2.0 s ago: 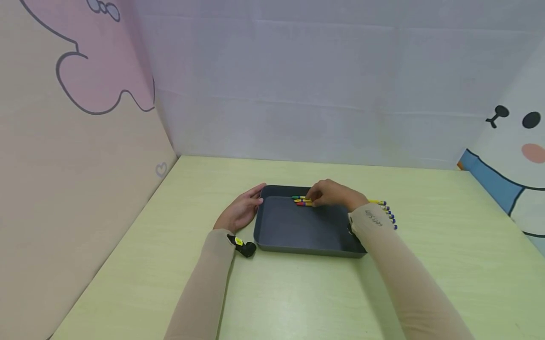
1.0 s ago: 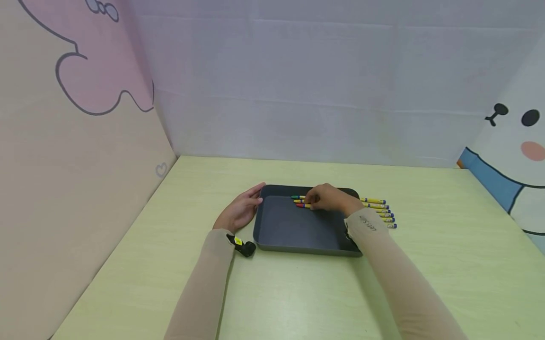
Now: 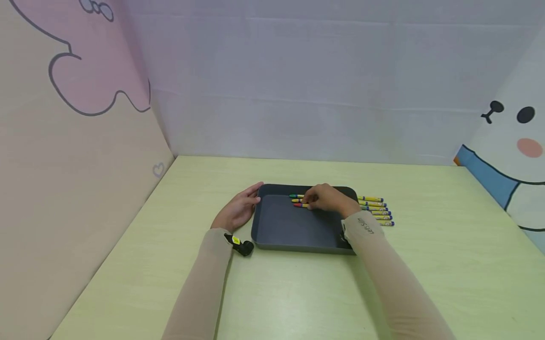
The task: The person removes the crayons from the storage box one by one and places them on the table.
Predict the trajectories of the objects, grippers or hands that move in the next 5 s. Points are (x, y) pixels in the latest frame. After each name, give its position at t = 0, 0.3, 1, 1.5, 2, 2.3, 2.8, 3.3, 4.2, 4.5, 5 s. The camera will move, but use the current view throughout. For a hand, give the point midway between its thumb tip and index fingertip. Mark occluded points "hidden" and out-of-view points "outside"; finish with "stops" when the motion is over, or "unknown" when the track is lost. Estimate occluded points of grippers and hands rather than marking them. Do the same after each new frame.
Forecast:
red crayon: (306, 205) (307, 205) (307, 206) (315, 202) (330, 202) (343, 203) (361, 205) (375, 209) (382, 224) (382, 226) (382, 229)
right hand: (304, 206) (304, 205) (304, 206) (313, 202) (330, 202) (341, 203) (358, 205) (370, 209) (378, 224) stops

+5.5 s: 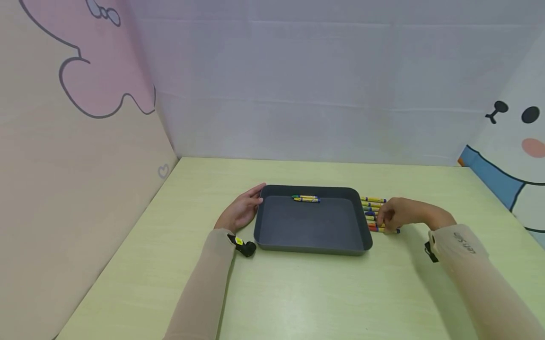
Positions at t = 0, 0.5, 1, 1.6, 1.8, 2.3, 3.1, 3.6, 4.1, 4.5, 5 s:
right hand: (381, 229) (374, 215) (359, 198) (333, 189) (325, 188) (316, 194) (308, 202) (307, 203) (308, 206) (308, 207) (312, 206)

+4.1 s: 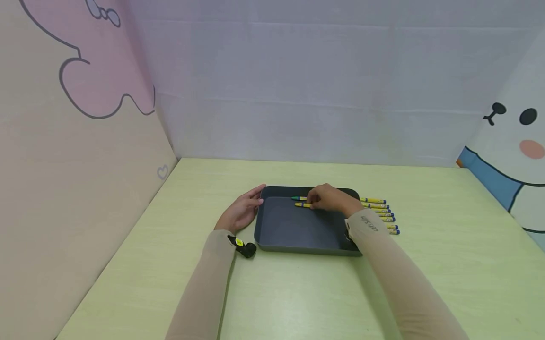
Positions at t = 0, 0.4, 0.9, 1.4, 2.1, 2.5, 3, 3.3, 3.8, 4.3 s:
yellow crayon: (307, 205) (308, 207) (311, 205) (321, 207) (341, 209) (351, 212) (366, 214) (377, 217) (386, 227) (387, 236)
right hand: (307, 207) (308, 208) (312, 207) (322, 208) (342, 211) (351, 213) (367, 216) (376, 219) (387, 228) (385, 235)

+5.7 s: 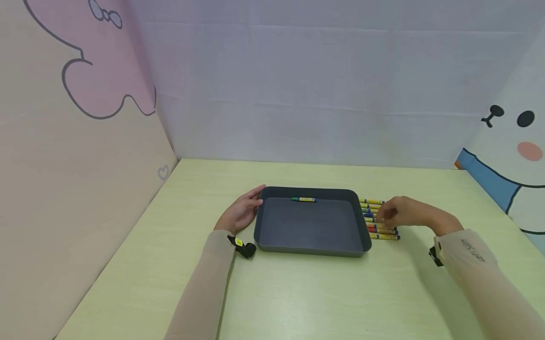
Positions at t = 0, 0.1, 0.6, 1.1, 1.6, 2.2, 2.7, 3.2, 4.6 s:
right hand: (378, 225) (376, 220) (359, 203) (339, 192) (320, 191) (309, 199) (305, 203) (304, 204) (308, 207)

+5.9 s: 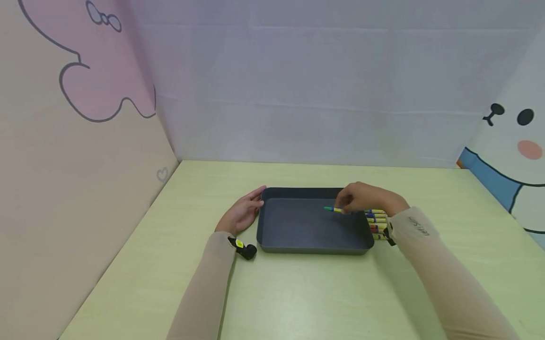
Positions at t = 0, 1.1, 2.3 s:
green crayon: (336, 210) (373, 225) (387, 240)
right hand: (337, 211) (377, 226) (389, 240)

